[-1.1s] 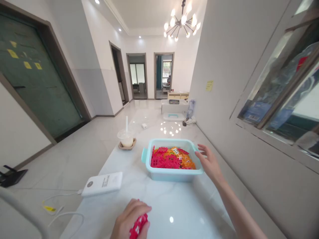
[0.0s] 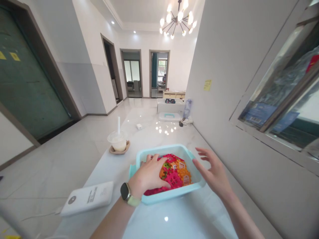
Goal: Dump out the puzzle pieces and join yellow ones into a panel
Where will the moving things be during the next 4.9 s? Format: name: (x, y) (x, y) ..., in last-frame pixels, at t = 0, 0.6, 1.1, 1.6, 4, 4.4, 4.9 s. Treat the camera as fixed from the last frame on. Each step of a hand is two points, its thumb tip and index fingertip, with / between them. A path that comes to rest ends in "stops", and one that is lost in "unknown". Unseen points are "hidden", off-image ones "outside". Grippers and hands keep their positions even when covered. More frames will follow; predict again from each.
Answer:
turquoise plastic tub: (169, 173) (171, 174) (184, 177) (211, 162) (188, 156) (190, 157) (196, 149)
heap of colorful puzzle pieces: (170, 173) (167, 174) (181, 175) (210, 163) (168, 179) (165, 176) (165, 166)
left hand: (170, 186)/(169, 159) (166, 164)/(171, 153) (162, 167)/(165, 151) (166, 159)/(165, 143) (164, 196)/(164, 154) outside/(178, 180) (178, 209)/(168, 169)
right hand: (193, 158)/(193, 149) (172, 162)/(173, 163) (202, 168)/(203, 168) (231, 170)/(246, 164) (185, 187)/(180, 185) (186, 190)/(180, 187) (192, 187)/(192, 183)

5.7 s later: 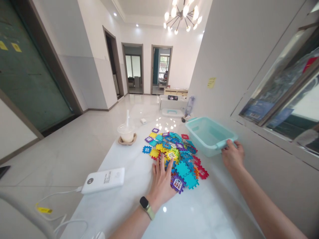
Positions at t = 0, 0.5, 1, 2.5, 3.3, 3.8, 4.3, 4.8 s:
heap of colorful puzzle pieces: (175, 156) (175, 159) (174, 156) (174, 149) stops
plain yellow puzzle piece: hidden hidden hidden (168, 171) (168, 170) (161, 167) hidden hidden
blue puzzle piece: hidden hidden hidden (187, 169) (179, 170) hidden hidden hidden
left hand: (177, 186)/(172, 159) (175, 183)/(172, 158) (181, 213)/(175, 166) (169, 177)/(168, 174) (169, 164)/(170, 165) (161, 159)/(162, 165) (162, 150)/(163, 142) (161, 152)/(163, 148)
right hand: (227, 137)/(233, 140) (224, 136)/(226, 141) (179, 203)/(180, 172) (183, 167)/(179, 163) (180, 168)/(180, 174) (175, 181)/(171, 181) (180, 176)/(175, 178) (180, 177)/(174, 178)

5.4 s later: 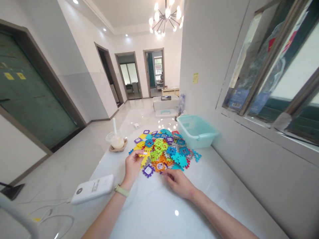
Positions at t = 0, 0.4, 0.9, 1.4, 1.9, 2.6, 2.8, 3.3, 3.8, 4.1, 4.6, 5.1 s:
plain yellow puzzle piece: hidden (156, 199) (156, 199) (158, 198) (155, 187) (158, 190) stops
yellow puzzle piece with white window: (144, 154) (158, 181) (164, 185) (170, 192) (169, 187) stops
plain yellow puzzle piece: hidden (136, 167) (135, 173) (145, 198) (141, 186) (145, 191) (140, 188) (143, 191) (146, 192) (146, 190) stops
left hand: (144, 154)/(143, 154) (152, 187)/(161, 180) (137, 179)/(140, 168) (149, 217)/(155, 194) (146, 190)/(151, 186) (151, 205)/(153, 188) (145, 190)/(148, 188) (147, 209)/(151, 187) (154, 206)/(153, 187) (153, 204)/(153, 186) (151, 199)/(150, 182) (153, 202)/(153, 184)
right hand: (165, 176)/(161, 177) (158, 183)/(158, 176) (167, 181)/(165, 179) (169, 212)/(163, 188) (165, 195)/(163, 183) (159, 198)/(158, 186) (160, 198)/(160, 186) (169, 195)/(166, 184) (171, 198)/(168, 187) (168, 198)/(165, 187) stops

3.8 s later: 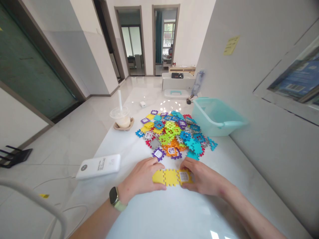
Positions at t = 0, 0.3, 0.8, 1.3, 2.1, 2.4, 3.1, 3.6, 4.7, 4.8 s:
left hand: (165, 191)/(164, 171) (165, 189)/(164, 170) (162, 183)/(161, 166) (165, 186)/(164, 169) (165, 185)/(165, 170) (166, 186)/(164, 169) (160, 187)/(163, 168) (156, 187)/(162, 172) (164, 191)/(166, 172) (164, 191)/(166, 172)
right hand: (185, 185)/(182, 173) (182, 185)/(178, 173) (184, 185)/(179, 172) (182, 184)/(176, 172) (181, 184)/(174, 173) (180, 185)/(175, 173) (175, 192)/(171, 172) (178, 192)/(171, 178) (177, 186)/(174, 175) (177, 187)/(174, 175)

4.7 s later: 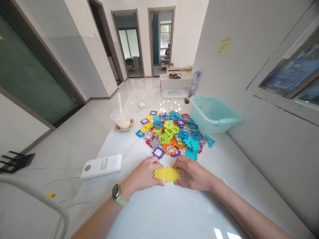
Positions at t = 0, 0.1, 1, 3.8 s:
plain yellow puzzle piece: (171, 175) (171, 176) (161, 182) (166, 189)
yellow puzzle piece with white window: (182, 175) (182, 176) (165, 165) (165, 174)
plain yellow puzzle piece: (159, 174) (159, 175) (158, 197) (166, 210)
left hand: (164, 189)/(166, 171) (164, 189)/(166, 171) (167, 196)/(168, 188) (170, 207)/(171, 169)
right hand: (176, 184)/(173, 173) (177, 185)/(173, 173) (171, 173)/(169, 173) (196, 219)/(192, 232)

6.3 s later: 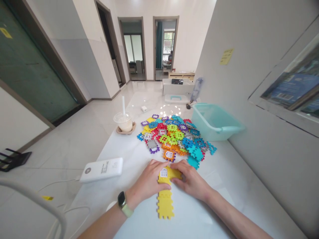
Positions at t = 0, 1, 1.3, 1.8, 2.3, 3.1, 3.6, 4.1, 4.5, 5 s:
plain yellow puzzle piece: (164, 185) (166, 188) (166, 188) (167, 189) (165, 189) (166, 189) (165, 186) (165, 186) (166, 183) (161, 174)
plain yellow puzzle piece: (165, 207) (168, 209) (168, 209) (164, 208) (165, 207) (166, 208) (161, 205) (163, 205) (163, 199) (160, 192)
plain yellow puzzle piece: (174, 174) (176, 175) (178, 175) (176, 173) (174, 171) (174, 170) (172, 170) (171, 172) (171, 171) (166, 163)
plain yellow puzzle piece: (147, 130) (152, 128) (159, 141) (184, 188) (179, 186) (175, 185) (172, 185) (172, 186) (170, 183) (167, 174)
pair of yellow puzzle pieces: hidden hidden hidden (151, 126) (151, 126) (151, 126) (151, 126) (151, 126) (149, 125) (185, 172)
left hand: (170, 188)/(171, 163) (150, 128)/(147, 127) (160, 141)/(161, 143) (175, 194)/(179, 167) (175, 206)/(177, 173) (175, 205)/(178, 171) (176, 200)/(178, 173) (178, 198)/(177, 172) (177, 198)/(174, 172) (172, 185)/(170, 161)
right hand: (173, 179)/(169, 169) (175, 181)/(170, 174) (178, 173)/(174, 158) (185, 196)/(180, 183) (182, 195)/(175, 189) (180, 194)/(177, 197) (175, 194)/(174, 198) (159, 137)/(153, 136) (155, 128)/(155, 131) (186, 165)/(190, 171)

